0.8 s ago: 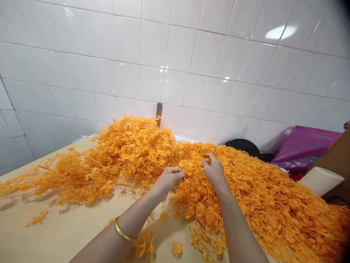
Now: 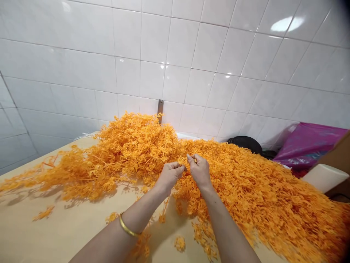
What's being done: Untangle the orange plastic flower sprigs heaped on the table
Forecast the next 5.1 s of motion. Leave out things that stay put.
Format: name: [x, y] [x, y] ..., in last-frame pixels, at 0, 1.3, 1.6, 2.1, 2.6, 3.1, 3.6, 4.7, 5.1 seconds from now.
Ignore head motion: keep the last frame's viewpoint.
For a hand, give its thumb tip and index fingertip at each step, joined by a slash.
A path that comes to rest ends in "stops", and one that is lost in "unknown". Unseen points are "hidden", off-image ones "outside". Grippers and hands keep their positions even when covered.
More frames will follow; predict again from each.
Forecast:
orange plastic flower sprig: [167, 199] [169, 197] [169, 196] [174, 196] [183, 198] [176, 195] [174, 184] [199, 174] [196, 167]
left hand: [188, 167]/[181, 174] [195, 172]/[197, 179] [173, 159]/[176, 159] [174, 157]/[174, 153] [185, 165]/[183, 167] [185, 162]/[186, 168] [181, 152]/[183, 159] [193, 166]/[188, 180] [182, 162]/[187, 161]
right hand: [188, 155]/[190, 164] [197, 149]/[202, 159] [193, 154]/[196, 156] [174, 165]/[180, 170] [182, 159]/[184, 165] [187, 154]/[189, 161] [203, 154]/[204, 159] [206, 146]/[204, 150] [198, 146]/[193, 151]

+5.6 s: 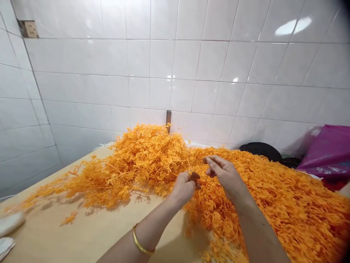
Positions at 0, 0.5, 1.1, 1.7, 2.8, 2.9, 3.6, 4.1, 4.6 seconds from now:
orange plastic flower sprig: [194, 183] [195, 181] [198, 179] [198, 182] [195, 182] [191, 179] [179, 172] [184, 166] [186, 175]
left hand: [194, 186]/[201, 180] [189, 178]/[194, 172] [195, 197]/[202, 197] [193, 181]/[198, 180] [195, 175]/[196, 183] [192, 172]/[193, 179] [184, 168]/[185, 173] [185, 164]/[189, 164] [194, 176]/[174, 181]
right hand: [207, 159]/[202, 161] [220, 154]/[217, 158] [198, 163]/[197, 168] [212, 157]/[208, 161] [230, 158]/[230, 158] [222, 158]/[220, 161] [235, 157]/[236, 160] [198, 164]/[196, 168] [202, 164]/[202, 171]

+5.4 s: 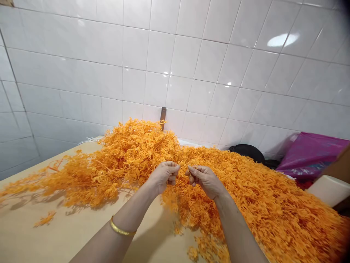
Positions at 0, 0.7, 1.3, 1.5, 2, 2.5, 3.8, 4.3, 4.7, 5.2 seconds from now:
orange plastic flower sprig: [176, 172] [174, 166] [178, 170] [169, 166] [174, 174] [165, 162] [173, 170] [164, 164] [167, 165] [167, 165]
left hand: [183, 166]/[176, 169] [181, 164]/[179, 164] [186, 169]/[182, 174] [180, 166]/[177, 172] [189, 176]/[185, 183] [178, 160]/[176, 165] [188, 172]/[186, 179] [178, 164]/[178, 167] [177, 161]/[177, 164] [178, 163]/[173, 169]
right hand: [190, 167]/[188, 176] [207, 159]/[206, 162] [196, 163]/[199, 170] [213, 160]/[214, 164] [188, 169]/[191, 179] [204, 167]/[201, 165] [193, 161]/[194, 174] [210, 164]/[209, 163] [175, 175]/[172, 171] [189, 163]/[187, 171]

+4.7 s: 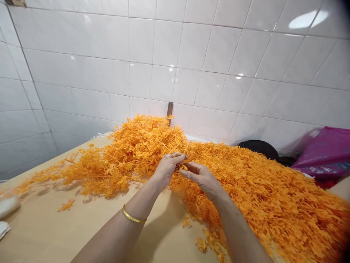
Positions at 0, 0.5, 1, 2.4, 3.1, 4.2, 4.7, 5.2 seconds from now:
orange plastic flower sprig: [175, 159] [175, 160] [175, 157] [177, 161] [171, 162] [161, 154] [170, 156] [170, 160]
left hand: [186, 156]/[186, 159] [187, 158]/[181, 164] [187, 154]/[184, 163] [190, 160]/[190, 164] [185, 160]/[186, 162] [174, 150]/[175, 152] [188, 153]/[188, 152] [194, 163]/[194, 164]
right hand: [184, 170]/[181, 165] [198, 158]/[195, 166] [206, 154]/[203, 159] [192, 162]/[194, 167] [202, 159]/[204, 162] [204, 161]/[204, 155] [201, 161]/[202, 167] [196, 164]/[193, 162]

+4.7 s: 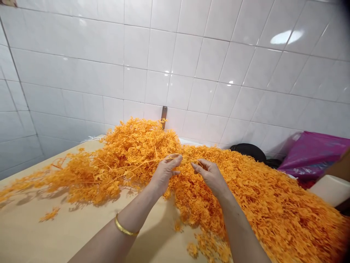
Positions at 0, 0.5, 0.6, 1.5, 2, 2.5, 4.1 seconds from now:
orange plastic flower sprig: [162, 160] [162, 164] [163, 165] [162, 166] [163, 168] [162, 169] [170, 172]
left hand: [179, 157]/[180, 156] [185, 166]/[186, 167] [187, 167]/[187, 169] [183, 165]/[183, 165] [182, 163]/[180, 165] [182, 174]/[182, 169] [195, 177]/[197, 182]
right hand: [192, 164]/[193, 170] [188, 167]/[185, 165] [188, 165]/[186, 166] [208, 158]/[206, 160] [183, 171]/[185, 175] [186, 172]/[183, 173] [222, 158]/[218, 162]

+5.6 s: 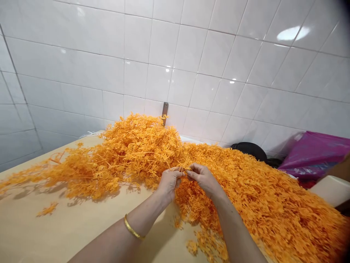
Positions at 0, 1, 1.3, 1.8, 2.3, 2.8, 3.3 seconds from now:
orange plastic flower sprig: [166, 169] [168, 165] [165, 166] [170, 167] [171, 169] [172, 168] [182, 177]
left hand: [185, 175]/[183, 172] [186, 164]/[182, 169] [185, 167]/[178, 172] [192, 173]/[183, 178] [191, 175]/[186, 178] [192, 171]/[185, 178] [201, 196]/[194, 201]
right hand: [185, 170]/[189, 175] [221, 159]/[221, 163] [200, 160]/[197, 164] [205, 159]/[205, 167] [194, 170]/[193, 177] [191, 169]/[193, 172] [217, 157]/[215, 157]

